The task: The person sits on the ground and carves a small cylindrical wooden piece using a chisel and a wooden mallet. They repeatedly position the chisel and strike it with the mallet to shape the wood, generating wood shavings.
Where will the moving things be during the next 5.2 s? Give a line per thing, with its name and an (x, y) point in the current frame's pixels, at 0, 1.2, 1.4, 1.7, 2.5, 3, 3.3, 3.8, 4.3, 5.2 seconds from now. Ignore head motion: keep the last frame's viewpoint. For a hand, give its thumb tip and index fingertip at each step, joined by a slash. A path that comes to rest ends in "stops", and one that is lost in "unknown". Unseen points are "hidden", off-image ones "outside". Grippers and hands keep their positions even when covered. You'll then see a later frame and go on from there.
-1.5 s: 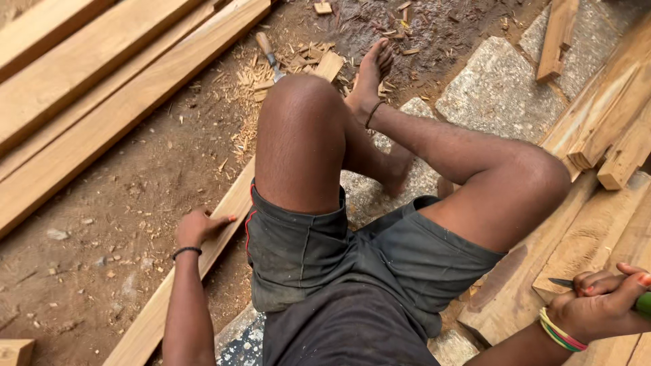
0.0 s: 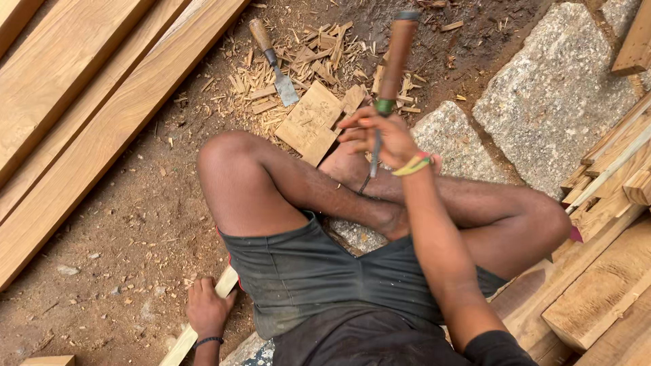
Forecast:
chisel with reddish handle and green collar: (389, 91) (418, 163) (402, 176) (392, 101) (368, 116) (345, 75) (375, 93) (390, 95) (395, 80) (371, 108)
wooden mallet: hidden (547, 352) (547, 352) hidden hidden hidden hidden hidden hidden outside
long pale wooden plank with a mortise: (198, 323) (192, 339) stops
left hand: (234, 293)/(212, 286) (365, 192)/(369, 127) (433, 224)/(457, 186) (425, 123)/(409, 110) (375, 132)/(368, 112) (383, 87)/(374, 76) (399, 108)/(393, 83) (410, 122)/(405, 86) (416, 106)/(402, 80) (388, 123)/(391, 98)
right hand: (363, 118)/(357, 118) (399, 190)/(402, 177) (378, 201)/(390, 170) (511, 221)/(525, 206) (487, 292)/(487, 285) (481, 295)/(483, 289) (480, 295)/(485, 290) (459, 292)/(465, 288) (453, 290)/(461, 286) outside

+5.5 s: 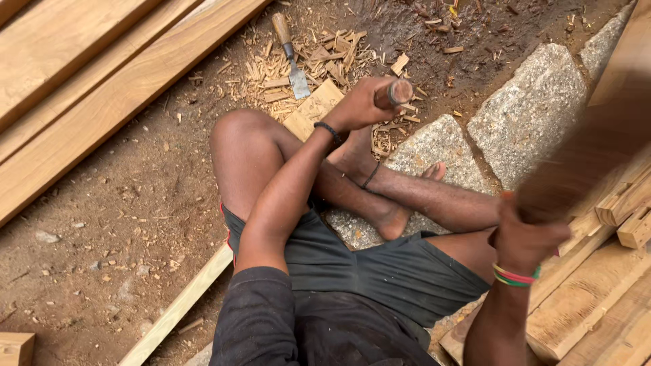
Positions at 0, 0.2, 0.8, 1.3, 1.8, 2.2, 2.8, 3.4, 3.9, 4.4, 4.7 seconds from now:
chisel with reddish handle and green collar: (386, 98) (388, 97) (396, 97) (395, 87) (388, 90) (386, 94) (377, 103) (369, 94) (295, 74) (325, 68) (348, 105)
wooden mallet: (580, 163) (438, 145) (461, 117) (570, 149) (493, 103) (455, 118) (437, 123) (440, 162) (490, 219) (460, 229) (462, 240)
left hand: (401, 119)/(407, 91) (405, 119)/(402, 99) (410, 116)/(402, 102) (409, 110)/(404, 91) (405, 108)/(402, 91) (397, 117)/(396, 99) (389, 119)/(391, 101) (386, 104)/(380, 90) (304, 50)/(295, 51) (341, 76)/(327, 55) (348, 118)/(352, 92)
right hand: (508, 191)/(529, 197) (456, 193)/(481, 179) (471, 167)/(489, 159) (499, 155)/(522, 152) (460, 169)/(491, 151) (459, 181)/(485, 164) (454, 179)/(481, 169) (443, 213)/(466, 200) (452, 261)/(451, 266) (439, 271)/(444, 280) (437, 289)/(446, 293)

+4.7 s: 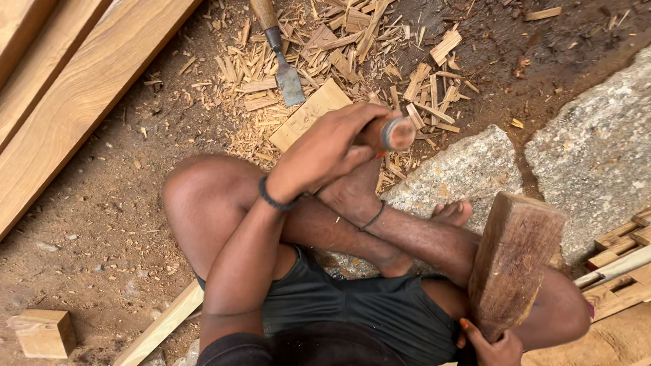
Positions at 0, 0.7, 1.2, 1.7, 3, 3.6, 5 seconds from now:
chisel with reddish handle and green collar: (380, 133) (355, 136) (393, 149) (393, 149) (409, 129) (411, 138) (422, 142)
wooden mallet: (509, 272) (513, 264) (520, 269) (520, 269) outside (647, 198) outside
left hand: (378, 152)/(389, 112) (395, 147)/(393, 123) (426, 168)/(415, 143) (422, 172)/(413, 146) (431, 158)/(424, 134) (430, 158)/(434, 127) (429, 170)/(422, 147)
right hand: (464, 324)/(473, 329) (469, 307)/(470, 319) (473, 311)/(475, 315) (472, 311)/(473, 314) (520, 337)/(539, 336) (520, 244)/(551, 252) (515, 248)/(563, 247)

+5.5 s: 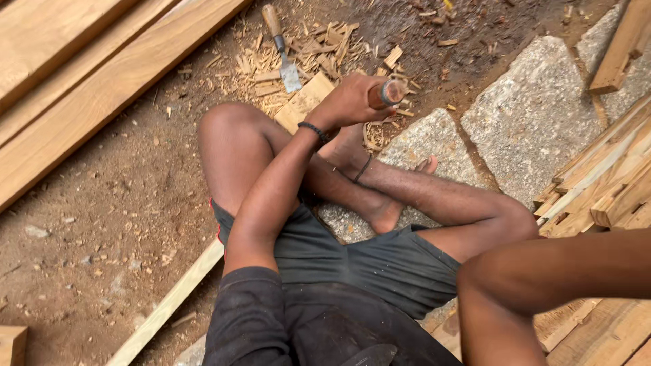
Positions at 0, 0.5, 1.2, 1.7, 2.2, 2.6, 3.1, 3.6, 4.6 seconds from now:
chisel with reddish handle and green collar: (379, 97) (382, 96) (368, 94) (356, 91) (334, 86) (321, 104) (333, 83) (355, 81) (366, 106)
wooden mallet: (506, 115) (482, 127) (416, 94) (486, 98) (432, 131) (423, 136) (427, 129) (520, 83) (491, 51)
left hand: (395, 116)/(389, 98) (395, 118)/(391, 102) (381, 124)/(378, 104) (384, 102)/(374, 98) (358, 105)/(343, 99) (355, 107)/(340, 99) (358, 107)/(342, 104) (380, 106)/(365, 99) (385, 128)/(371, 113)
right hand: (587, 174)/(599, 178) (468, 184)/(497, 175) (454, 156)/(479, 139) (439, 167)/(446, 159) (404, 182)/(408, 181) (397, 185)/(399, 184) (400, 179)/(403, 177) (461, 147)/(484, 148) (505, 124)/(551, 113)

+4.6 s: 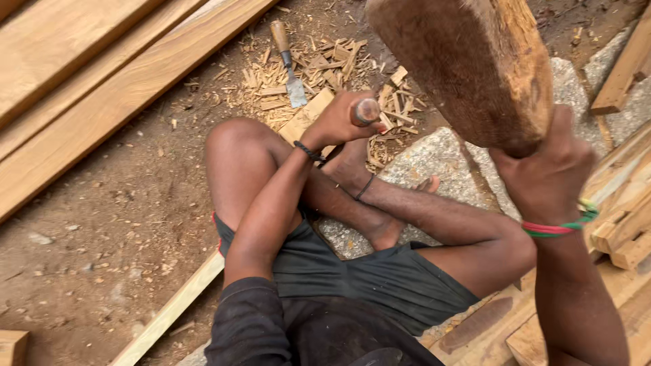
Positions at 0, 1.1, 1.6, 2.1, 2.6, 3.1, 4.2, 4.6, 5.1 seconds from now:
chisel with reddish handle and green collar: (361, 114) (380, 128) (304, 107) (236, 95) (245, 87) stops
wide chisel with light wooden handle: (288, 63) (288, 63) (288, 63) (288, 63) (292, 60) (361, 84) (380, 143) (389, 127) (381, 141)
wooden mallet: (478, 71) (512, 158) (489, 219) (483, 218) (478, 218) (521, 232) (526, 250) (509, 233) (497, 245)
left hand: (380, 134)/(369, 119) (395, 129)/(382, 121) (308, 119)/(302, 107) (273, 65)/(254, 57) (295, 70)/(275, 56) (375, 96)/(374, 93) (380, 168)/(383, 152) (399, 152)/(400, 127) (395, 166)/(392, 149)
right hand: (488, 140)/(529, 133) (525, 207)/(549, 202) (492, 267)/(506, 267) (457, 269)/(455, 264) (458, 270)/(455, 260) (497, 281)/(500, 287) (461, 282)/(462, 284) (459, 273)/(459, 278) (450, 279)/(449, 285)

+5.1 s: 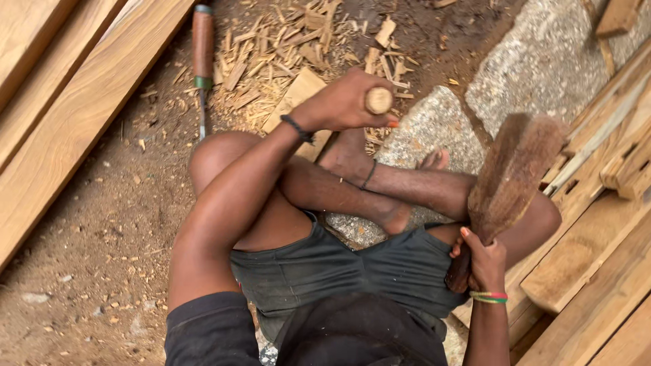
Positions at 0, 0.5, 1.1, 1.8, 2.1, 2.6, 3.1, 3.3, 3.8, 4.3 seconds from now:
wide chisel with light wooden handle: (375, 102) (388, 116) (385, 110) (388, 101) (391, 76) (393, 89) (397, 80) (390, 83) (391, 89) hidden
wooden mallet: (509, 185) (507, 178) (503, 170) (499, 169) (500, 164) (497, 160) (484, 153) (553, 144) (609, 234) (431, 107)
left hand: (395, 127)/(388, 106) (392, 139)/(397, 107) (394, 130)/(399, 105) (397, 125)/(395, 111) (405, 103)/(397, 86) (400, 117)/(398, 100) (409, 107)/(405, 88) (402, 107)/(400, 86) (400, 115)/(400, 94) (398, 119)/(407, 92)
right hand: (464, 229)/(463, 234) (461, 224)/(462, 226) (461, 215)/(461, 219) (458, 214)/(460, 222) (461, 213)/(463, 221) (458, 214)/(461, 218) (437, 211)/(442, 213) (468, 213)/(490, 196) (557, 222)/(578, 208) (425, 165)/(451, 159)

